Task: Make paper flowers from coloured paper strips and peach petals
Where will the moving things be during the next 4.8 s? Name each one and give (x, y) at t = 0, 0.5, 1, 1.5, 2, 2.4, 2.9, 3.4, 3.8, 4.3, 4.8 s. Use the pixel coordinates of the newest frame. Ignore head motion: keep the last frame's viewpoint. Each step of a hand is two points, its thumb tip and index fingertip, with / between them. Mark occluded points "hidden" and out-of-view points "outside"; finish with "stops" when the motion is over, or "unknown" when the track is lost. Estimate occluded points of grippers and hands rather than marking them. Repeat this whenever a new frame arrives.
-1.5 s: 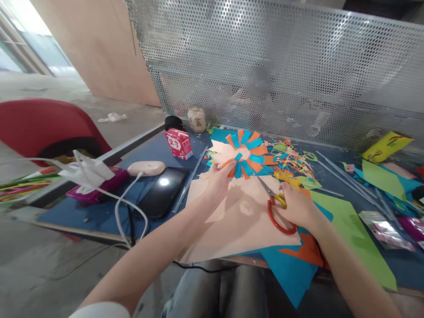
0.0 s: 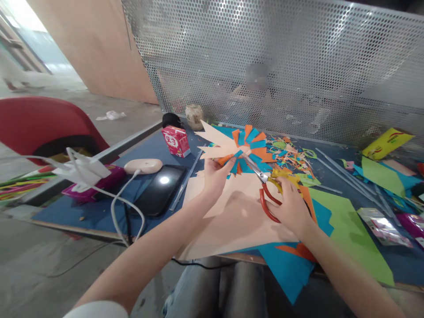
peach, orange and blue paper flower with ribbon tails: (244, 150) (242, 151) (246, 153) (247, 154) (247, 155) (246, 155) (246, 156) (248, 157) (234, 150) (251, 158) (268, 187)
scissors with red and yellow handles: (266, 184) (265, 185) (265, 185) (265, 186) (265, 187) (266, 186) (265, 187) (266, 187) (275, 180) (269, 195) (276, 207)
left hand: (237, 158)/(227, 155) (235, 159)/(223, 152) (237, 160)/(225, 159) (238, 163)/(228, 161) (239, 162)/(230, 160) (240, 163)/(232, 159) (240, 163)/(231, 160) (239, 164)/(231, 161) (230, 156)/(221, 154) (243, 165)/(233, 155) (248, 191)/(254, 189)
right hand: (261, 197)/(273, 180) (261, 198)/(269, 181) (263, 197)/(270, 180) (264, 197)/(271, 181) (265, 197)/(271, 182) (265, 195)/(270, 183) (265, 195)/(272, 182) (266, 194)/(271, 182) (271, 187)/(282, 178) (267, 194)/(268, 187) (280, 186)/(282, 172)

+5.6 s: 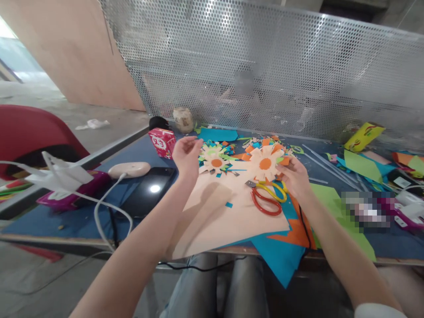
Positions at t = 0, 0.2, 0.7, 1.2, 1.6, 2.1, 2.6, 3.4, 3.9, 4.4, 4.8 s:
peach, orange and blue paper flower with ribbon tails: (265, 163) (267, 162) (258, 169) (256, 171) (257, 172) (254, 172) (253, 174) (256, 178) (256, 186) (253, 183) (251, 180)
left hand: (200, 139)/(193, 138) (185, 136)/(183, 135) (243, 167)/(240, 164) (243, 163)/(240, 166) (244, 170)/(240, 168) (247, 171)/(245, 168) (244, 169)/(240, 165) (248, 172)/(241, 175) (255, 183)/(251, 170) (252, 175)/(247, 170) (250, 173)/(246, 164)
right hand: (276, 166)/(282, 159) (277, 165)/(283, 158) (267, 171)/(273, 163) (266, 173)/(273, 165) (266, 173)/(273, 166) (265, 174)/(272, 166) (264, 176)/(271, 167) (267, 174)/(268, 163) (260, 175)/(260, 169) (259, 174)/(255, 168) (259, 169)/(255, 168)

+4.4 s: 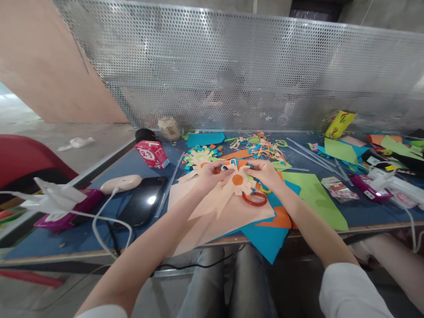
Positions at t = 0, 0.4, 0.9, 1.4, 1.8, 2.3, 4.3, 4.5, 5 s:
peach, orange and blue paper flower with ribbon tails: (238, 179) (235, 177) (233, 176) (231, 172) (260, 147) (260, 147) (288, 135) (287, 136) (275, 140)
left hand: (235, 173)/(232, 169) (233, 171)/(230, 164) (231, 168)/(227, 163) (226, 166)/(222, 162) (220, 192)/(223, 181) (217, 197)/(218, 185) (258, 139)/(257, 132) (258, 137)/(255, 133) (250, 141)/(252, 134)
right hand: (242, 171)/(239, 166) (242, 167)/(239, 166) (241, 165)/(237, 155) (240, 173)/(245, 170) (266, 152)/(270, 150) (267, 152)/(271, 149) (295, 143)/(295, 144) (294, 142)/(295, 144) (284, 145)/(286, 147)

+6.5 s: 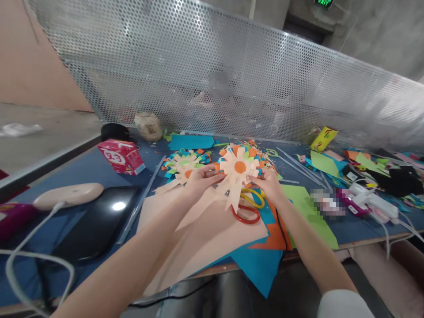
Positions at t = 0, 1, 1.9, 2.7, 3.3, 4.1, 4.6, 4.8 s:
peach, orange and blue paper flower with ribbon tails: (240, 167) (236, 174) (235, 175) (235, 175) (236, 179) (236, 178) (238, 174) (237, 171)
left hand: (227, 176)/(221, 169) (229, 177)/(225, 171) (226, 172)/(222, 168) (221, 168)/(218, 167) (233, 184)/(225, 173) (234, 185)/(227, 175) (234, 183)/(228, 172) (232, 180)/(226, 170)

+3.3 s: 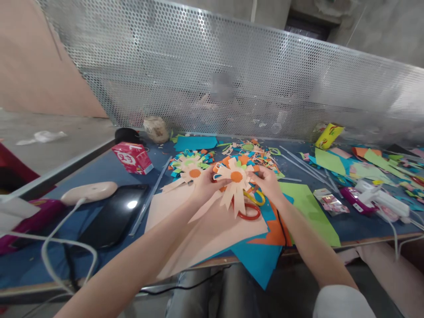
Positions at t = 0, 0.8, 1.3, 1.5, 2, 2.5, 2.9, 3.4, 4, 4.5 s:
peach, orange and blue paper flower with ribbon tails: (237, 177) (236, 175) (238, 172) (237, 170) (237, 167) (235, 168) (236, 170) (237, 170) (233, 171) (237, 171)

